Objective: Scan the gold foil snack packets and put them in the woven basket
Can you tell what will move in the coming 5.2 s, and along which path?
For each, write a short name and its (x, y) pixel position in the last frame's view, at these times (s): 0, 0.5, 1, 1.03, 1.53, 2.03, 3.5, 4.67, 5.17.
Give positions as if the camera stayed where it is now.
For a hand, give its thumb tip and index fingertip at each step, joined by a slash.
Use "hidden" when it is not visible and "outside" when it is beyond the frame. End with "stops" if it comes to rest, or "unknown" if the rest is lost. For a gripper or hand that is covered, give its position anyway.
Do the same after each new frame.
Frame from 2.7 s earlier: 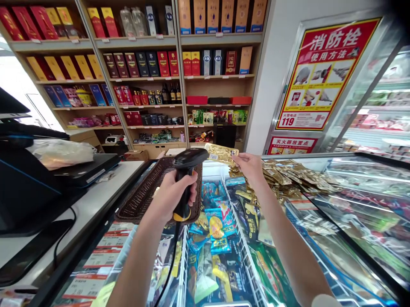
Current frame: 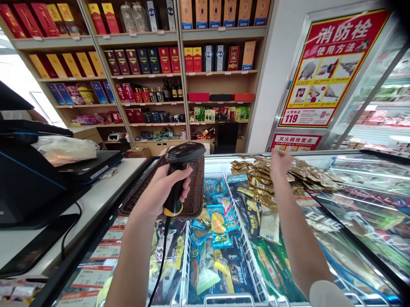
black and yellow barcode scanner: (179, 172) (151, 169) (169, 168) (170, 167) (195, 177) (193, 175) (164, 168) (172, 169) (189, 173)
gold foil snack packet: hidden hidden (213, 151) (214, 151) (241, 139) (237, 139) hidden hidden hidden
gold foil snack packet: (176, 171) (176, 171) (176, 171) (176, 171) (176, 171) (176, 171) (176, 171) (222, 135) (230, 140)
left hand: (196, 170)/(187, 174) (170, 168)/(164, 170) (189, 169)/(181, 173) (190, 168)/(182, 174) (212, 175)/(204, 182) (212, 175)/(205, 180) (184, 170)/(178, 173) (190, 166)/(185, 170) (208, 173)/(199, 177)

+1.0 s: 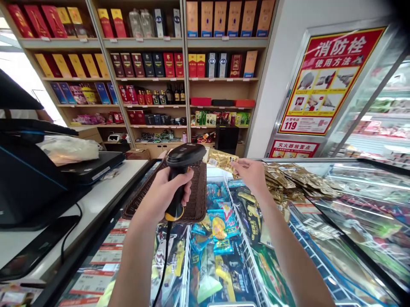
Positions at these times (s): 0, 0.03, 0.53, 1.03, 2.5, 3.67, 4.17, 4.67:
black and yellow barcode scanner: (180, 173) (181, 172) (204, 183) (203, 181) (175, 173) (183, 174) (199, 179) (204, 179)
gold foil snack packet: (224, 158) (225, 158) (248, 146) (246, 147) hidden hidden hidden hidden
gold foil snack packet: (189, 177) (189, 177) (189, 177) (189, 177) (189, 177) (236, 143) (241, 148) (242, 147)
left hand: (200, 174)/(190, 179) (201, 174)/(192, 179) (222, 181)/(212, 188) (223, 181)/(214, 186) (194, 176)/(187, 178) (201, 172)/(194, 176) (218, 179)/(208, 183) (222, 180)/(212, 186)

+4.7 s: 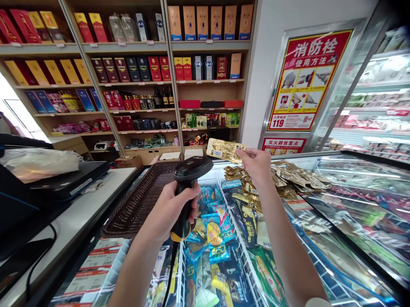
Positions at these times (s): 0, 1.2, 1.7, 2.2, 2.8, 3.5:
black and yellow barcode scanner: (187, 188) (191, 189) (196, 191) (218, 253) (199, 248) hidden
gold foil snack packet: (225, 150) (266, 160) hidden hidden hidden hidden
left hand: (207, 188)/(197, 194) (212, 190)/(202, 194) (211, 189)/(202, 194) (234, 252)/(218, 261) (203, 254)/(190, 260) outside/(198, 234)
right hand: (234, 149)/(237, 154) (272, 156)/(272, 159) unknown

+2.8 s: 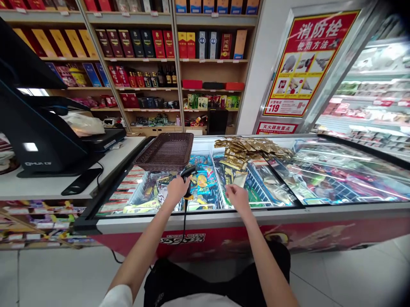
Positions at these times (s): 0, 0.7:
left hand: (188, 179)/(181, 184) (203, 177)/(183, 153)
right hand: (223, 185)/(223, 190) (209, 164)/(225, 143)

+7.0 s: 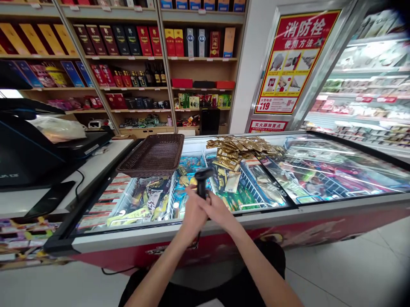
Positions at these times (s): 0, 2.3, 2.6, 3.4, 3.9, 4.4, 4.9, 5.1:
black and yellow barcode scanner: (202, 183) (263, 191) (263, 191) (263, 191) (264, 191) (235, 182) (215, 160) (210, 144)
gold foil snack packet: hidden (216, 165) (216, 165) (217, 173) (202, 174) (189, 160) (182, 145) (182, 138)
right hand: (198, 196)/(199, 194) (258, 183)/(256, 190) (258, 183)/(255, 189) (259, 183)/(256, 188) (259, 183)/(257, 189) (224, 181)/(227, 185) (203, 159)/(208, 166) (198, 142)/(204, 151)

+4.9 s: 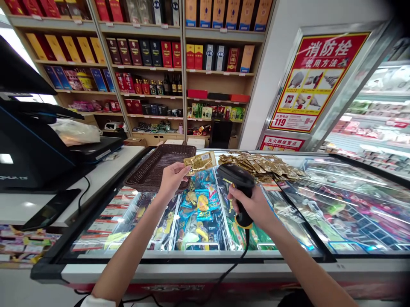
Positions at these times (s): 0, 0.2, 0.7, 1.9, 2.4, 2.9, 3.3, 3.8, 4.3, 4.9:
black and yellow barcode scanner: (241, 189) (235, 168) (236, 162) (243, 155) (268, 148) (293, 144) (281, 148) (256, 155) (241, 161) (238, 163)
gold foil snack packet: (199, 162) (199, 154) (193, 146) (169, 164) stops
gold foil snack packet: hidden hidden hidden hidden hidden hidden (213, 163) (181, 142) (188, 145) (188, 142)
left hand: (195, 167)/(189, 170) (194, 157)/(188, 160) (189, 149)/(183, 153) (151, 157)/(148, 162) (221, 170)/(220, 175) unknown
right hand: (227, 187)/(230, 193) (221, 165)/(226, 174) (223, 157)/(227, 170) (231, 152)/(236, 160) (256, 141)/(257, 152) (280, 136)/(279, 144) (268, 140)/(270, 144) (242, 151)/(244, 163) (228, 156)/(232, 168) (224, 158)/(229, 173)

